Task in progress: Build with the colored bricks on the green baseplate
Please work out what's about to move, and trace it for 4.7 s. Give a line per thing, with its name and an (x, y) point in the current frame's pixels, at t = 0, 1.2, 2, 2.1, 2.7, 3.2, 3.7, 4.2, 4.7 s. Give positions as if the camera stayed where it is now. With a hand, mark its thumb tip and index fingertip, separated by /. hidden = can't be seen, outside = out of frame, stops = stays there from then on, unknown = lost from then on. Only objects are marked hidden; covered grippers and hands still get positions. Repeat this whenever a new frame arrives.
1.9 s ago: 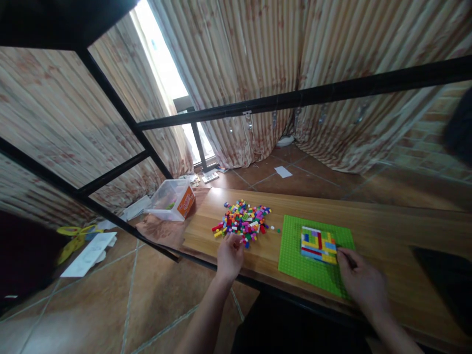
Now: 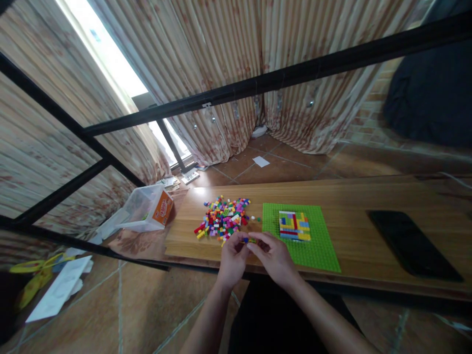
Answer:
dark blue brick: (245, 241) (234, 239) (237, 241) (237, 239) (256, 230) (281, 220) stops
left hand: (255, 244)/(251, 240) (239, 240)/(237, 236) (239, 242)/(238, 236) (239, 241)/(236, 234) (259, 234)/(257, 233) (277, 219)/(278, 219) (280, 218)/(280, 219) stops
right hand: (249, 244)/(246, 236) (242, 236)/(241, 238) (240, 233)/(238, 238) (242, 232)/(239, 233) (276, 246)/(269, 245) (320, 245)/(315, 241) (319, 247)/(311, 243) stops

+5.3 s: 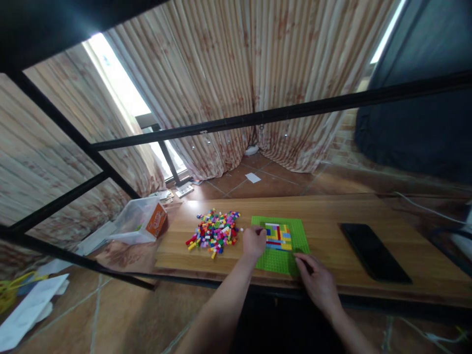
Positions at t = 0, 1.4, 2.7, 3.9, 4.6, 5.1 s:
red brick: hidden (234, 231) (278, 240) stops
left hand: (264, 233)/(269, 235) (228, 254)/(231, 253) (270, 241)/(271, 234) (272, 249)/(275, 237) stops
right hand: (298, 260)/(293, 257) (237, 233)/(234, 232) (283, 243)/(279, 241) (282, 241)/(277, 242) (282, 236)/(288, 233) (282, 237)/(286, 233)

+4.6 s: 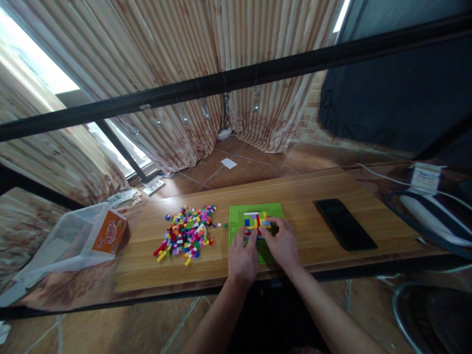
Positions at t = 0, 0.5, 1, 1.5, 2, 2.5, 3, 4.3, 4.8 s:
left hand: (252, 246)/(257, 229) (251, 247)/(256, 231) (247, 249)/(243, 226) (247, 253)/(244, 233) (186, 276)/(191, 268) (187, 266)/(189, 262) (156, 262)/(154, 252) (170, 269)/(164, 260) (194, 256)/(195, 248)
right hand: (261, 227)/(267, 222) (261, 227)/(265, 222) (273, 235)/(270, 227) (272, 244)/(272, 236) (218, 260)/(212, 257) (197, 259)/(196, 256) (202, 255)/(201, 251) (202, 257)/(198, 255) (205, 254)/(199, 244)

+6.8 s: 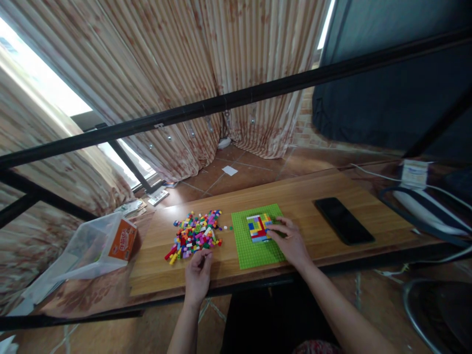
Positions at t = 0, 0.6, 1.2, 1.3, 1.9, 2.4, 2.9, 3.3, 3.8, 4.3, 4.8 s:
small blue brick: hidden hidden hidden hidden hidden hidden (214, 218) (217, 246) (235, 252) (282, 232) (271, 231)
left hand: (211, 255)/(211, 254) (212, 255)/(212, 254) (211, 256)/(212, 254) (212, 256)/(213, 255) (214, 258)/(218, 257) (214, 259)/(218, 256) (212, 256)/(213, 251) (216, 248)/(221, 252) (227, 252)/(232, 259) (217, 243)/(218, 245) (219, 246)/(219, 243)
right hand: (268, 231)/(266, 228) (268, 227)/(267, 224) (266, 226)/(266, 225) (266, 226)/(266, 225) (249, 229)/(245, 229) (218, 213)/(217, 211) (215, 222)/(216, 223) (217, 250)/(219, 251) (237, 253)/(237, 258) (284, 234)/(279, 232) (273, 233)/(271, 234)

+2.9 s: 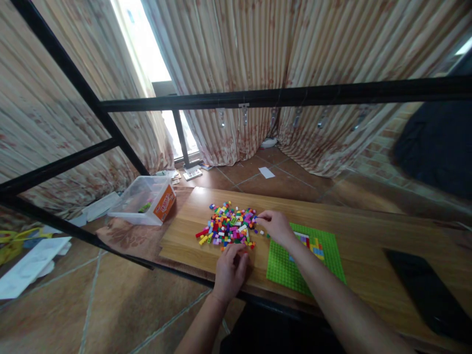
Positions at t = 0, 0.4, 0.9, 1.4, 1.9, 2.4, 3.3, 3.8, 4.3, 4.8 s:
small blue brick: (256, 216) (263, 250) (284, 267) (339, 268) (322, 259) (319, 258) (313, 259) (319, 261) (317, 257) (317, 257)
left hand: (245, 255)/(247, 250) (260, 251)/(261, 257) (270, 261)/(270, 269) (252, 244)/(251, 245) (253, 247)/(253, 244) (252, 247)/(253, 245) (251, 247)/(253, 244) (252, 247)/(253, 244) (246, 245)/(250, 240) (245, 246)/(248, 241)
right hand: (255, 220)/(255, 222) (263, 254)/(262, 255) (287, 270)/(281, 272) (342, 271)/(333, 265) (323, 262)/(319, 262) (324, 261)/(318, 261) (316, 259)/(318, 265) (319, 259)/(324, 269) (308, 275)/(305, 280) (305, 283)/(299, 280)

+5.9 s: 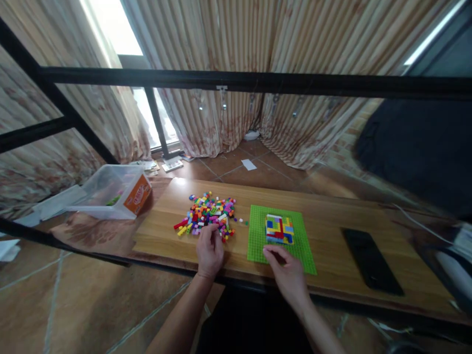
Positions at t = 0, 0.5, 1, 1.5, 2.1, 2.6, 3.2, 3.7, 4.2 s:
small pale brick: (265, 249) (294, 234) (294, 234) (294, 235) (294, 235) (300, 239) (250, 243) hidden hidden
small white brick: (240, 220) (240, 220) (240, 220) (240, 220) (240, 220) (240, 220) (240, 220) (259, 233) (283, 249)
right hand: (267, 251)/(263, 250) (295, 235)/(292, 234) (295, 235)/(293, 234) (295, 235)/(293, 236) (294, 234)/(293, 234) (304, 234)/(301, 237) (253, 245)/(248, 244) (243, 220)/(239, 224) (284, 252)/(279, 250)

